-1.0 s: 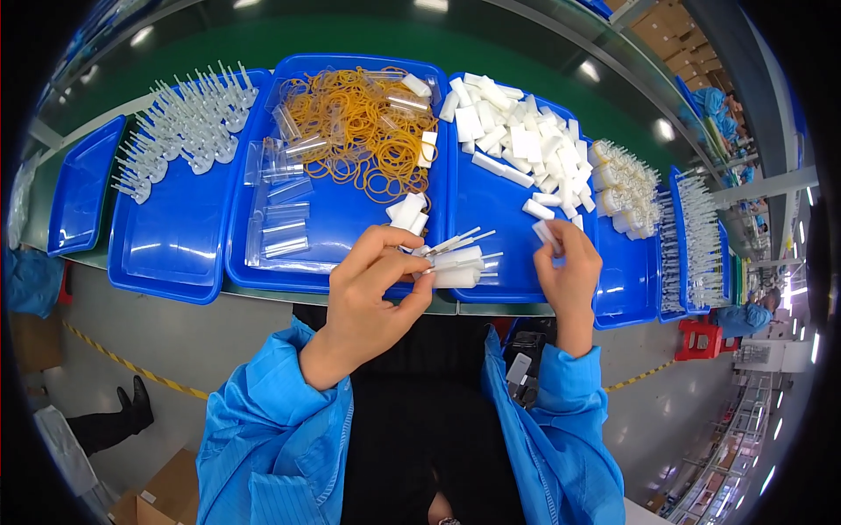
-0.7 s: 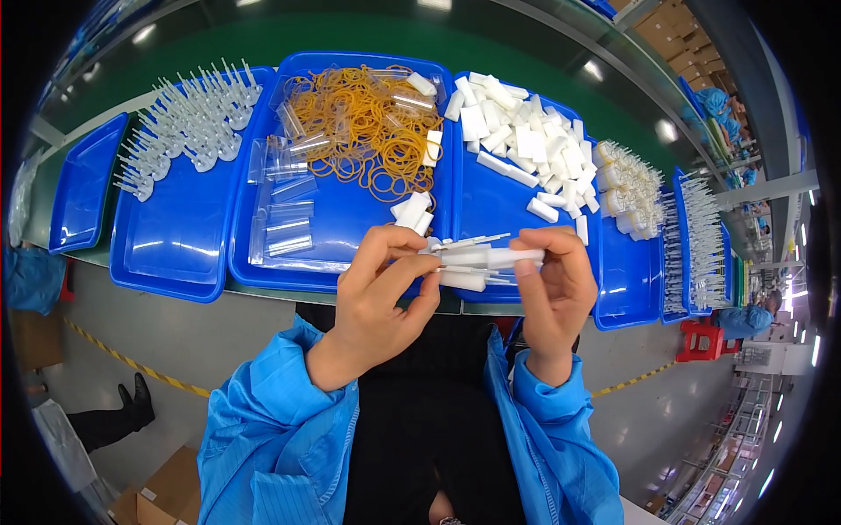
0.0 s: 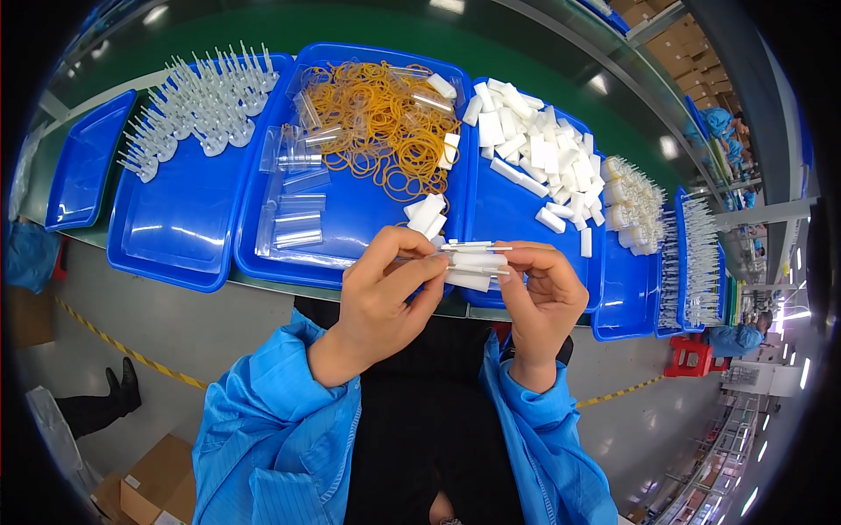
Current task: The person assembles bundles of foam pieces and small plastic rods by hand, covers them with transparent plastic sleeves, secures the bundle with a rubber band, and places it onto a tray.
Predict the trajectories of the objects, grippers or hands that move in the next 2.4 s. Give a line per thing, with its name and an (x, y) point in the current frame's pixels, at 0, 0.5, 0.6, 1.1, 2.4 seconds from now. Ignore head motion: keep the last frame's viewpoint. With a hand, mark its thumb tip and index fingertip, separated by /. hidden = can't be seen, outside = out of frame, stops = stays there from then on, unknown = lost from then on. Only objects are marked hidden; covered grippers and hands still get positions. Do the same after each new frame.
bundle of plastic rods and foam pieces: (470, 265) (472, 265) (471, 265) (465, 262) (475, 284)
left hand: (441, 271)/(448, 258) (441, 271)/(445, 261) (441, 271)/(444, 261) (430, 270)/(440, 247) (449, 289)/(453, 274)
right hand: (500, 269)/(510, 252) (503, 263)/(517, 252) (502, 263)/(514, 251) (482, 274)/(495, 260) (547, 241)/(554, 227)

